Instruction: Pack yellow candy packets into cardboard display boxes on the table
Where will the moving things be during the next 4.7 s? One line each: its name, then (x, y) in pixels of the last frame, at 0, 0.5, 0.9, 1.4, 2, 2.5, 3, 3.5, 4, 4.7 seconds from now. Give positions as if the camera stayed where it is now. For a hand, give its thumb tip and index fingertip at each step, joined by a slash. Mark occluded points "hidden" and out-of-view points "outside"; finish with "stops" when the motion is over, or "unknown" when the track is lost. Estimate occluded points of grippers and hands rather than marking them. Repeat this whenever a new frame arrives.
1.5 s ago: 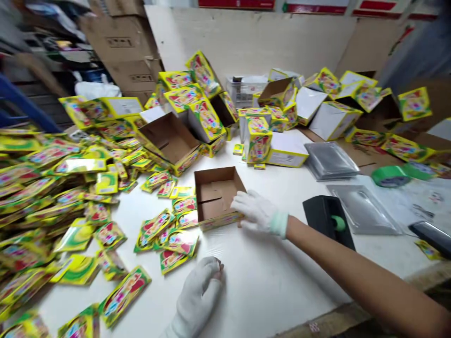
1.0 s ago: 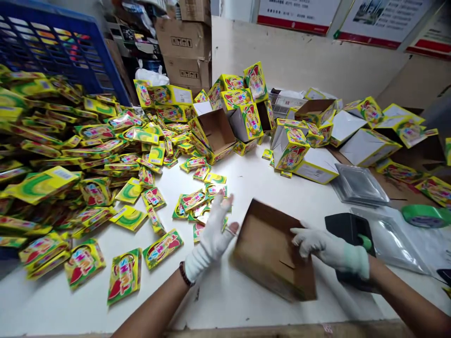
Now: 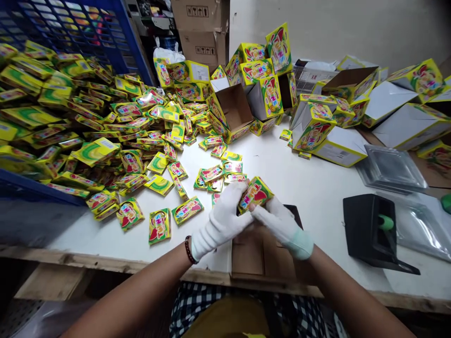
yellow candy packet: (255, 194) (254, 255) (239, 240) (241, 248) (245, 260) stops
yellow candy packet: hidden (226, 201) (229, 200) (251, 212) (252, 213) (260, 230) (244, 236) stops
yellow candy packet: (187, 210) (187, 210) (187, 210) (187, 210) (187, 210) (187, 210) (215, 200) (261, 215) (245, 216) hidden
yellow candy packet: (159, 226) (159, 226) (159, 226) (159, 226) (159, 226) (159, 226) (159, 226) (162, 219) (207, 213) (232, 210)
left hand: (252, 208)/(248, 182) (223, 208)/(222, 196) (225, 214)/(217, 195) (246, 226)/(240, 205) (244, 228)/(239, 205) (213, 219)/(212, 200) (219, 216)/(203, 190) (185, 220)/(167, 205) (207, 230)/(199, 206) (233, 227)/(226, 202)
right hand: (253, 203)/(251, 188) (260, 243)/(257, 245) (255, 261)/(249, 244) (248, 244)/(245, 223) (259, 260)/(251, 255) (269, 226)/(266, 220) (250, 233)/(248, 214) (276, 220)/(270, 210) (260, 220)/(252, 211) (243, 237)/(235, 221)

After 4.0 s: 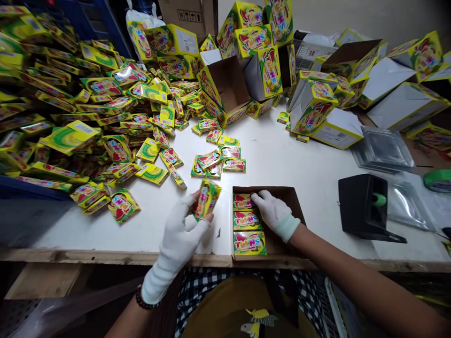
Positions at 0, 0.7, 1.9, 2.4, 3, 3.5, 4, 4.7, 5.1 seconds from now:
yellow candy packet: (207, 200) (238, 196) (270, 212) (274, 244) stops
yellow candy packet: (177, 178) (177, 178) (177, 178) (175, 174) (236, 183) (272, 221) stops
yellow candy packet: (152, 174) (152, 174) (152, 174) (152, 174) (152, 174) (155, 170) (190, 169) (257, 188) (273, 195)
left hand: (210, 216)/(199, 192) (237, 212)/(229, 187) (264, 226)/(267, 218) (196, 175)/(176, 164) (229, 192)/(223, 180) (179, 180)/(163, 169) (184, 167)/(181, 170) (252, 188)/(244, 185) (261, 207)/(257, 189)
right hand: (260, 204)/(252, 195) (244, 221)/(235, 206) (282, 212)/(269, 197) (279, 242)/(271, 233) (252, 193)/(246, 177) (278, 221)/(261, 209) (269, 223)/(265, 213) (270, 211)/(264, 208) (278, 195)/(272, 192)

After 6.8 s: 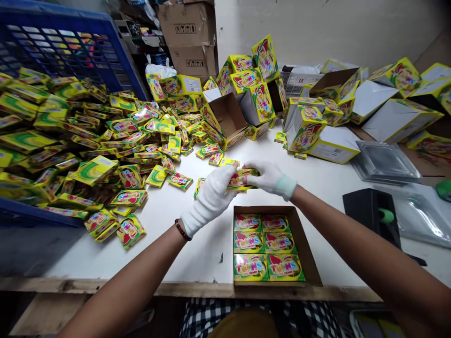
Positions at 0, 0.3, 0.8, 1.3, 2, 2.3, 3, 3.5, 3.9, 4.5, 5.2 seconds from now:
stack of yellow candy packets: (242, 178) (242, 180) (230, 177) (247, 164) (249, 190) (247, 183) (248, 187) (253, 191) (262, 181) (260, 181) (254, 273)
left hand: (234, 188)/(234, 164) (224, 193)/(215, 188) (217, 207)/(206, 198) (237, 186)/(240, 186) (216, 202)/(209, 187) (241, 186)/(233, 170) (245, 172)/(240, 171) (258, 186)/(255, 179) (262, 190)/(256, 168) (235, 189)/(233, 182) unknown
right hand: (243, 181)/(242, 171) (245, 181)/(245, 178) (235, 180)/(233, 177) (249, 168)/(249, 167) (251, 188)/(253, 194) (248, 172)/(249, 168) (246, 176)/(250, 173) (251, 181)/(250, 180) (257, 192)/(259, 168) (262, 189)/(260, 167) (254, 267)/(248, 259)

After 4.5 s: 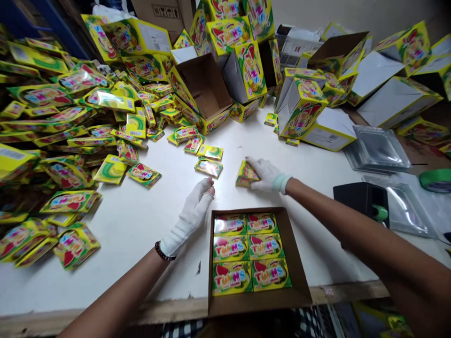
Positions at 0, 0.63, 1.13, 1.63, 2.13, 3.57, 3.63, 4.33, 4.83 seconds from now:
stack of yellow candy packets: (247, 174) (235, 284) (243, 284) stops
stack of yellow candy packets: hidden hidden hidden (209, 198) (205, 190) (209, 196) (209, 196) (215, 198) (208, 184)
yellow candy packet: (211, 152) (211, 152) (211, 152) (206, 155) (210, 186) hidden hidden hidden hidden
yellow candy packet: (194, 145) (194, 145) (194, 145) (194, 145) (194, 145) hidden hidden (219, 197) hidden
right hand: (248, 186)/(246, 158) (235, 296)/(229, 278) (226, 265)/(222, 250) (206, 162)/(205, 153) (208, 184)/(203, 184) (217, 168)/(221, 162) (212, 159)/(216, 155) (218, 208)/(217, 194) (217, 200)/(209, 171)

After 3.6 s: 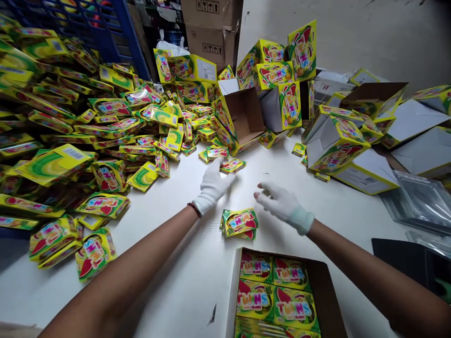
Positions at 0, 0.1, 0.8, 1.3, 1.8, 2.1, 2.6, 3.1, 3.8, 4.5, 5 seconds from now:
stack of yellow candy packets: (239, 223) (239, 223) (246, 227) (244, 212) (247, 202) (245, 212) (269, 213) (272, 319) (268, 315) stops
yellow candy packet: (96, 253) (96, 253) (96, 253) (96, 253) (96, 253) (96, 253) (96, 253) (96, 253) (96, 255) (197, 321) (182, 295)
yellow candy packet: (102, 205) (102, 205) (102, 205) (102, 205) (102, 205) (102, 205) (102, 205) (102, 205) (102, 205) (116, 210) (151, 212)
right hand: (253, 195)/(254, 187) (250, 185)/(251, 179) (249, 240)/(244, 220) (247, 229)/(242, 195) (248, 218)/(243, 193) (249, 218)/(233, 196) (279, 254)/(273, 187) (277, 324)/(262, 305) (268, 329)/(257, 281) (222, 228)/(222, 223) (209, 298)/(195, 277)

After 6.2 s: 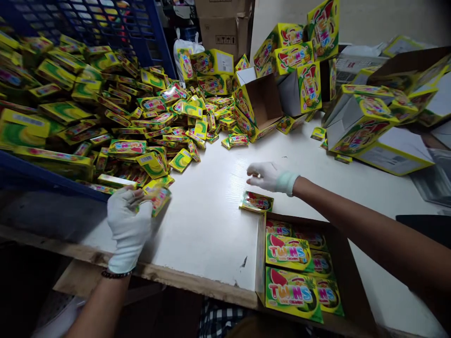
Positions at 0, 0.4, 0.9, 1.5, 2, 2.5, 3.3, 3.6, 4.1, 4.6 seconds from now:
stack of yellow candy packets: (288, 251) (288, 251) (288, 251) (288, 251) (288, 251) (288, 251) (288, 251) (288, 251) (297, 252) (296, 263)
yellow candy packet: (155, 199) (237, 220) (237, 202) (260, 196) (261, 200) hidden hidden hidden hidden hidden
stack of yellow candy packets: hidden (192, 197) (192, 197) (206, 194) (263, 188) (267, 176) (275, 177) (276, 181) (346, 221) (323, 232)
left hand: (153, 199)/(144, 192) (223, 229)/(226, 198) (231, 209)/(231, 203) (198, 204)/(196, 184) (248, 192)/(239, 180) (264, 176)/(257, 170) (261, 176)/(261, 172) (258, 169)/(256, 163) (291, 248)/(293, 243) (286, 265)/(290, 250)
right hand: (246, 182)/(247, 177) (241, 194)/(237, 187) (246, 209)/(238, 195) (264, 195)/(267, 191) (262, 188)/(268, 188) (267, 188)/(268, 174) (268, 200)/(267, 166) (268, 197)/(264, 172) (336, 221)/(310, 205) (318, 239)/(303, 218)

